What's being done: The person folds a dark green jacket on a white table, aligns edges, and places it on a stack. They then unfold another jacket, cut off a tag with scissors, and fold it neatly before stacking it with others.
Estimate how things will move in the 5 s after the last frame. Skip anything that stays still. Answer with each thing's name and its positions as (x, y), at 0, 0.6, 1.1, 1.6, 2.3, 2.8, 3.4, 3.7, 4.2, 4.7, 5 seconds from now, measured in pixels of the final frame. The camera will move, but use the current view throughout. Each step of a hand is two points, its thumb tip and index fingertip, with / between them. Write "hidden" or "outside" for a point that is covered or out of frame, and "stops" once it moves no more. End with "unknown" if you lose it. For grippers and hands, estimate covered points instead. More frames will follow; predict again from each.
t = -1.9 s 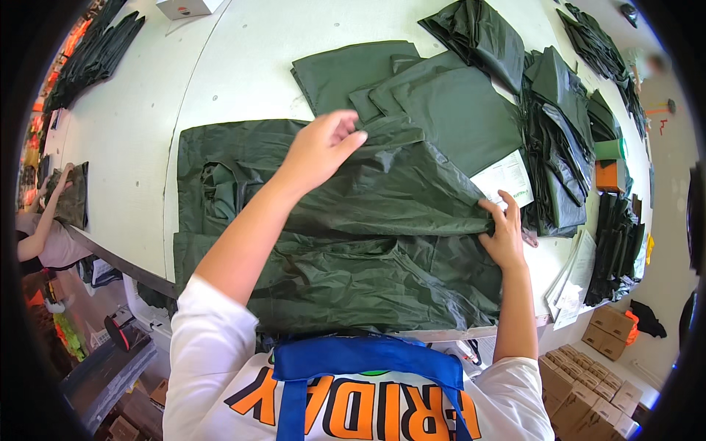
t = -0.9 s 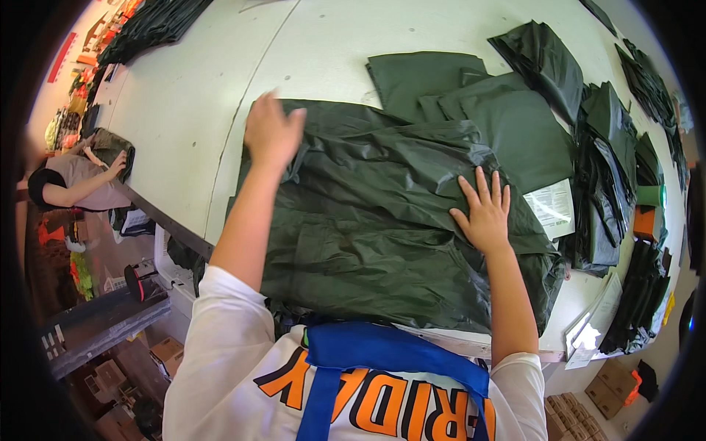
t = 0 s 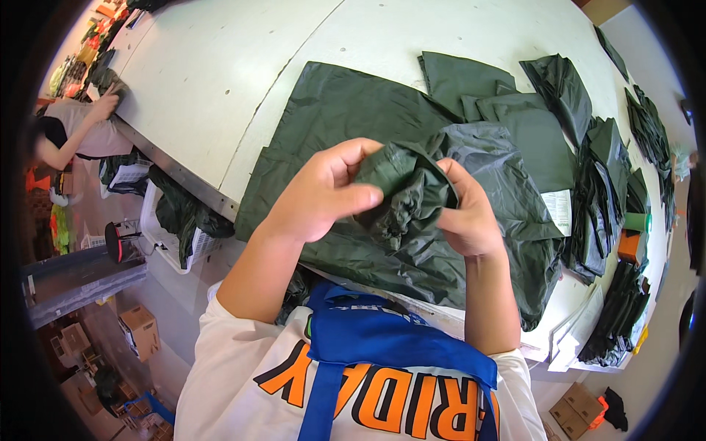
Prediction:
dark green rain jacket: (397, 193) (403, 190) (392, 182) (391, 175) (398, 182) (386, 226) (415, 246) (406, 240) (422, 249) (436, 257) (438, 262)
left hand: (379, 193)/(395, 162) (301, 118)/(309, 95) (308, 129)/(305, 126) (294, 91)/(302, 91) (318, 64)/(325, 63) (266, 203)/(266, 197) (312, 228)/(315, 193) (312, 228)/(318, 194) (308, 223)/(315, 190) (307, 220)/(312, 186) (319, 224)/(326, 190)
right hand: (422, 208)/(430, 182) (489, 172)/(508, 155) (494, 138)/(497, 140) (504, 140)/(509, 146) (521, 172)/(524, 162) (454, 296)/(456, 297) (549, 273)/(548, 269) (541, 281)/(542, 263) (555, 283)/(554, 270) (536, 309)/(539, 309) (539, 314)/(557, 309)

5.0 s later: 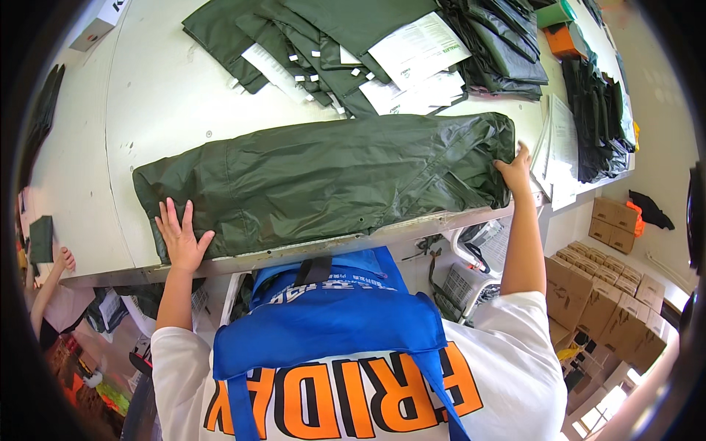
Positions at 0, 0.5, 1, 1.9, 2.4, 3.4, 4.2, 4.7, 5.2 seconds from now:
dark green rain jacket: (329, 182) (320, 177) (269, 189) (353, 151) (379, 153) (387, 149) (435, 163) (440, 149) (417, 163)
folded dark green rain pants: (499, 44) (499, 44) (499, 44) (499, 44) (499, 44) (489, 39) (310, 171) (311, 163) (298, 160)
left hand: (211, 230)/(189, 202) (214, 230)/(192, 201) (190, 220)/(173, 197) (369, 207)/(361, 164) (313, 199)/(305, 159) (314, 194)/(310, 153) (215, 184)/(214, 159) (333, 197)/(330, 150) (391, 194)/(386, 153)
right hand: (500, 160)/(518, 144) (499, 122)/(496, 115) (257, 223)/(256, 178) (357, 142)/(372, 129) (467, 67)/(474, 66) (509, 56)/(509, 59) (375, 122)/(355, 93) (497, 136)/(518, 135) (436, 215)/(445, 154)

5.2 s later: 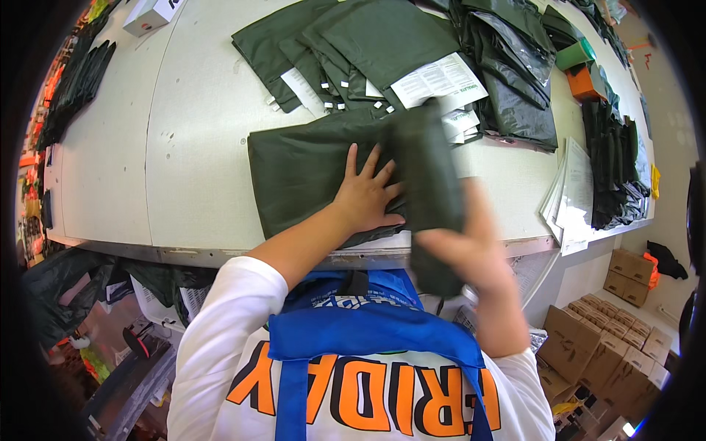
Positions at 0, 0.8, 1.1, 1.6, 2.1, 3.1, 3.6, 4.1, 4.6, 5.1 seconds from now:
dark green rain jacket: (425, 193) (344, 192) (352, 188) (357, 194) (357, 198) (352, 196) (359, 198) (365, 202) (373, 202) (376, 208)
left hand: (400, 221)/(401, 183) (287, 228)/(289, 197) (320, 249)/(310, 217) (329, 243)/(329, 230) (328, 256)/(317, 256) (291, 215)/(283, 221) (340, 265)/(353, 255) (344, 267)/(363, 240) (368, 254)/(377, 232) (328, 200)/(318, 185)
right hand: (426, 236)/(443, 183) (327, 261)/(330, 223) (345, 247)/(335, 213) (360, 269)/(338, 242) (465, 247)/(442, 226) (373, 270)/(361, 244) (371, 294)/(360, 277) (409, 255)/(405, 240) (357, 198)/(372, 164) (408, 211)/(439, 207)

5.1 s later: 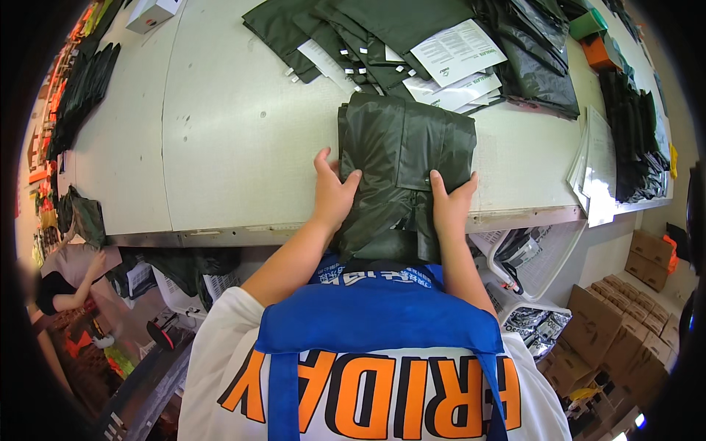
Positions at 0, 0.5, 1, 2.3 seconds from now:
dark green rain jacket: (404, 174) (401, 147) (384, 179) (484, 183)
flat green pouch with white label sheet: (425, 24) (425, 24) (425, 24) (353, 72)
left hand: (355, 167)/(343, 152) (391, 186)/(383, 163) (389, 211)/(393, 203) (329, 116)/(308, 101)
right hand: (436, 176)/(467, 173) (445, 153)/(456, 123) (378, 247)/(420, 183) (479, 223)/(504, 182)

